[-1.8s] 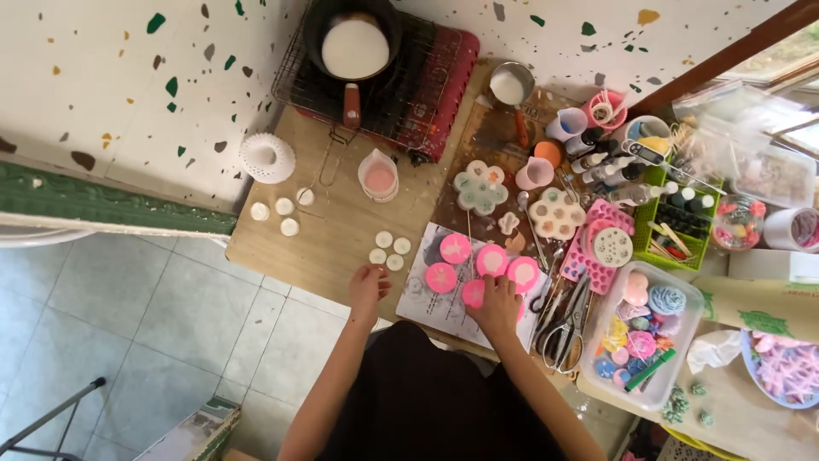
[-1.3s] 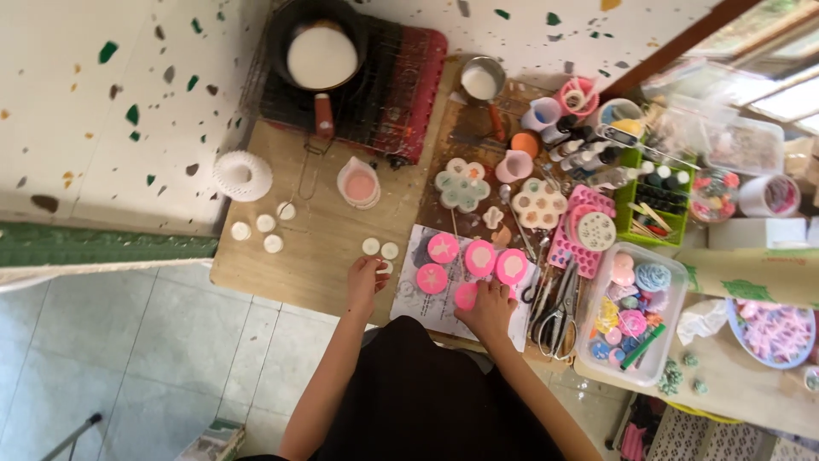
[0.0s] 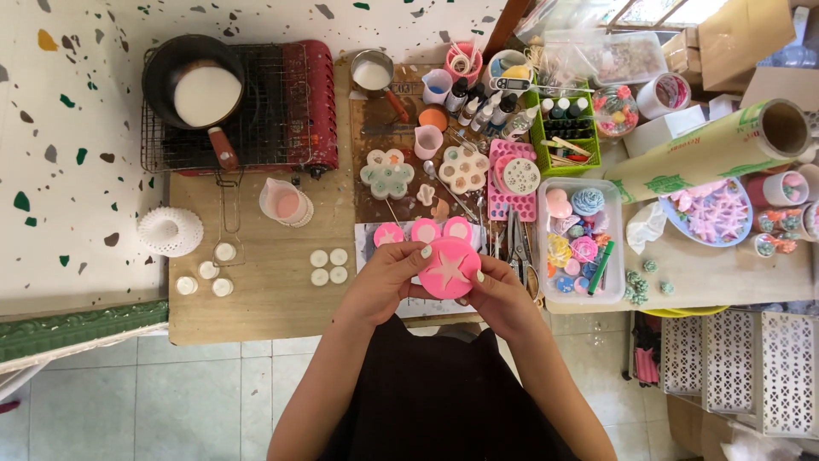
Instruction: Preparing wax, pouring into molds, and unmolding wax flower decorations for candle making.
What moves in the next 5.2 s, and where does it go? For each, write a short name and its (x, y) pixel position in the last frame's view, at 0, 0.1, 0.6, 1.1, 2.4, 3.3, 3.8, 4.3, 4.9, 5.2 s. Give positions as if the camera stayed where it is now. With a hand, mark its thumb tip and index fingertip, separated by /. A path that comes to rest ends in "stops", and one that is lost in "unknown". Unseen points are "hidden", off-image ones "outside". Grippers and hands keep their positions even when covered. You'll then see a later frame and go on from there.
pink silicone starfish mold: (449, 268) (451, 268) (460, 267) (465, 279) (501, 279) (443, 254) (423, 274) (494, 271) (429, 293) (424, 288)
pale pink wax starfish: (448, 269) (449, 269) (456, 268) (457, 279) (551, 257) (684, 254) hidden hidden hidden hidden
left hand: (425, 247)/(443, 253) (431, 251)/(447, 254) (436, 262)/(441, 250) (432, 260)/(447, 254) (456, 266)/(464, 268) (397, 256)/(398, 250) (382, 280)/(380, 279) (447, 290)/(439, 284) (417, 300)/(407, 297) (418, 297)/(410, 292)
right hand: (481, 273)/(461, 262) (476, 279)/(460, 266) (489, 254)/(473, 253) (497, 260)/(467, 260) (582, 267)/(577, 274) (694, 255)/(693, 260) (715, 257)/(711, 266) (500, 273)/(488, 271) (439, 262)/(438, 247) (413, 263)/(422, 267)

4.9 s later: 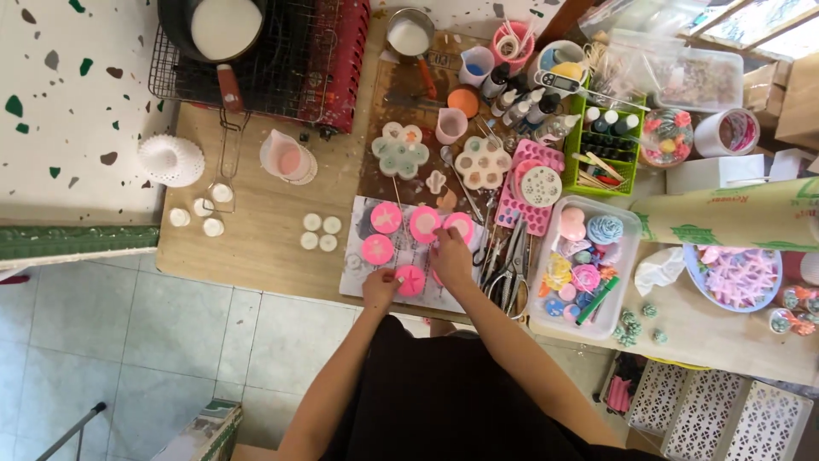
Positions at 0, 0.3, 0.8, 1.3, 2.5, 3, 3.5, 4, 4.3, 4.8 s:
pink silicone starfish mold: (409, 280) (406, 275) (405, 257) (411, 247) stops
pink silicone shell mold: (459, 227) (459, 227) (459, 227) (459, 227) (468, 241) (490, 278) (500, 291) (629, 298) (695, 310) (718, 309)
round pink silicone mold: (436, 274) (436, 274) (437, 272) (446, 258) stops
pale pink wax seashell: (461, 227) (461, 227) (461, 227) (461, 227) (468, 240) (491, 277) (501, 290) (633, 301) (702, 315) (722, 312)
left hand: (402, 279)/(395, 273) (405, 276)/(399, 268) (402, 263)/(400, 261) (393, 259)/(390, 257) (439, 226)/(449, 228) (478, 271)/(485, 259) (492, 264)/(502, 272) (631, 313)/(629, 295) (702, 318)/(700, 307) (715, 290)/(723, 284)
right hand: (430, 251)/(433, 235) (406, 243)/(414, 249) (431, 259)/(435, 258) (490, 295)/(492, 297) (459, 272)/(492, 223) (526, 289)/(513, 272) (544, 315)/(524, 289) (696, 313)/(668, 293) (778, 316)/(729, 297) (810, 335)/(754, 306)

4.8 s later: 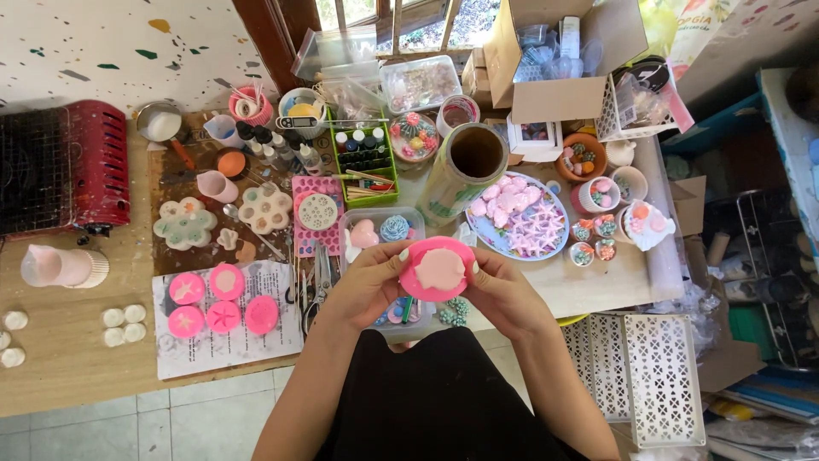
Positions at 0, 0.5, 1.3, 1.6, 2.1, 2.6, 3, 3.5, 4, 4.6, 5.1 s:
pink silicone shell mold: (438, 269) (437, 266) (438, 288) (435, 287) (402, 270) (398, 274) (380, 274) (292, 273) (268, 275) stops
pink silicone shell mold: (227, 282) (227, 282) (227, 282) (227, 282) (227, 282) (227, 282) (227, 282) (227, 282) (223, 277) (252, 272) (302, 280)
pale pink wax seashell: (440, 270) (436, 269) (444, 266) (478, 252) (506, 217) hidden hidden hidden hidden hidden hidden
pale pink wax seashell: (227, 280) (227, 280) (227, 280) (227, 280) (227, 280) (227, 280) (227, 280) (227, 280) (224, 276) (253, 270) (301, 281)
left hand: (402, 254)/(420, 246) (414, 247)/(421, 230) (423, 267)/(434, 265) (423, 273)/(428, 267) (384, 275)/(385, 265) (375, 282)/(378, 269) (361, 283)/(362, 271) (255, 304)/(242, 294) (257, 296)/(224, 264) (257, 264)/(274, 257) (296, 265)/(311, 264)
right hand: (474, 263)/(447, 255) (453, 282)/(464, 226) (465, 259)/(455, 256) (497, 252)/(490, 251) (517, 214)/(516, 207) (492, 209)/(484, 204) (415, 255)/(406, 255) (294, 265)/(297, 254) (276, 266)/(278, 256) (290, 272)/(288, 264) (339, 288)/(338, 269)

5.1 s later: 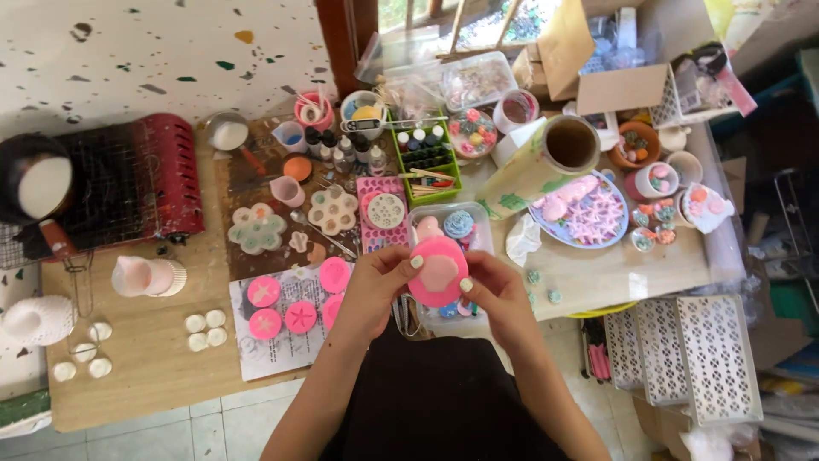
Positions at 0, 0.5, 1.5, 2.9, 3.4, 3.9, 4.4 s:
pink silicone shell mold: (438, 271) (469, 291) (478, 264) (493, 278) (509, 269) (510, 259) (470, 267)
pale pink wax seashell: (438, 273) (468, 290) (476, 263) (535, 245) (579, 249) (572, 234) (551, 190)
left hand: (416, 259)/(423, 259) (440, 262)/(453, 268) (435, 242)/(453, 252) (454, 259)/(465, 267) (449, 251)/(465, 257) (448, 250)/(460, 250) (414, 271)/(426, 274)
right hand: (463, 278)/(454, 261) (497, 260)/(472, 257) (489, 293)/(489, 254) (550, 255)/(544, 226) (575, 272)/(579, 234) (552, 253)/(567, 221) (535, 199)/(552, 189)

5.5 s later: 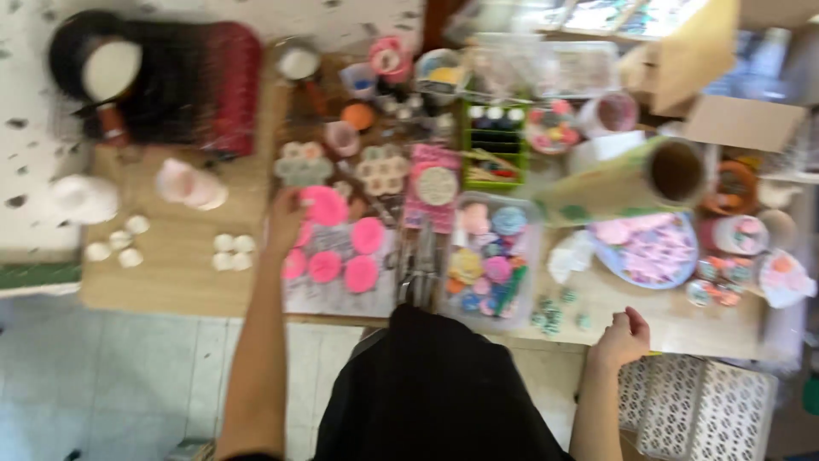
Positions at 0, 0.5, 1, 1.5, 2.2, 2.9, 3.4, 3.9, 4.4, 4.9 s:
pink silicone shell mold: (324, 205) (333, 231) (327, 227) stops
pink silicone starfish mold: (302, 234) (302, 234) (293, 230) (351, 234) (415, 248) (415, 274) (413, 287) (416, 292) (416, 288) (406, 270)
pale pink wax starfish: hidden hidden (290, 229) (344, 234) (415, 248) (415, 272) (415, 283) (418, 289) (416, 293) (409, 276)
left hand: (308, 206)/(305, 192) (337, 227)/(337, 207) (309, 248)/(291, 218) (367, 263)/(345, 206) (400, 247)/(402, 239) (411, 267)/(412, 260) (415, 290)/(419, 274) (418, 292)/(425, 277) (412, 274)/(424, 269) (405, 258)/(414, 254)
right hand: (619, 313)/(626, 308) (569, 326)/(575, 319) (530, 302)/(538, 292) (381, 253)/(386, 240) (434, 270)/(430, 262) (432, 289)/(429, 280) (426, 302)/(424, 293) (431, 306)/(427, 292) (436, 312)/(431, 303) (426, 286)/(451, 254)

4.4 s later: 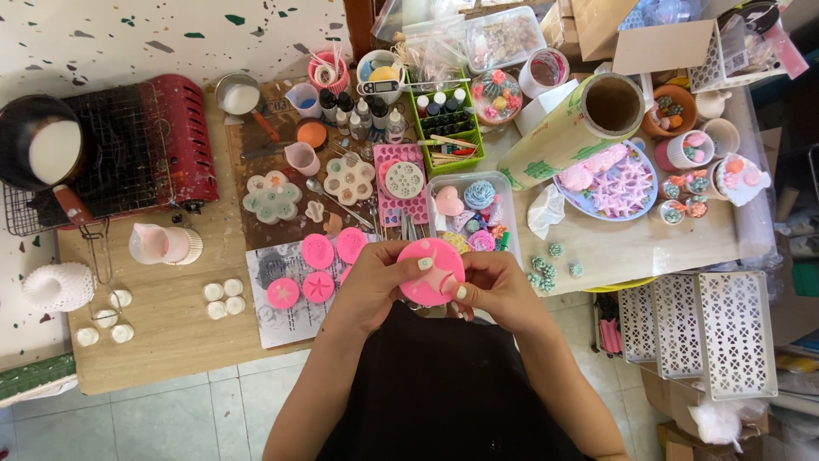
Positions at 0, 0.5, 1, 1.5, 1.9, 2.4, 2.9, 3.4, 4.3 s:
pink silicone starfish mold: (431, 271) (417, 258) (370, 293) (294, 291) (261, 295) (197, 333) (196, 344) (335, 283) (445, 270)
pale pink wax starfish: (434, 274) (423, 262) (375, 293) (301, 292) (270, 295) (201, 330) (202, 342) (336, 285) (445, 271)
left hand: (421, 262)/(430, 256) (409, 251)/(415, 247) (364, 281)/(380, 276) (290, 284)/(310, 276) (258, 288)/(272, 280) (184, 337)/(198, 325) (179, 350)/(191, 333) (313, 275)/(333, 265) (425, 255)/(431, 260)
right hand: (455, 289)/(446, 284) (438, 268)/(451, 232) (387, 306)/(372, 287) (314, 303)/(290, 283) (283, 301)/(267, 294) (187, 249)/(188, 242) (203, 285)/(214, 298) (358, 300)/(353, 279) (478, 251)/(462, 246)

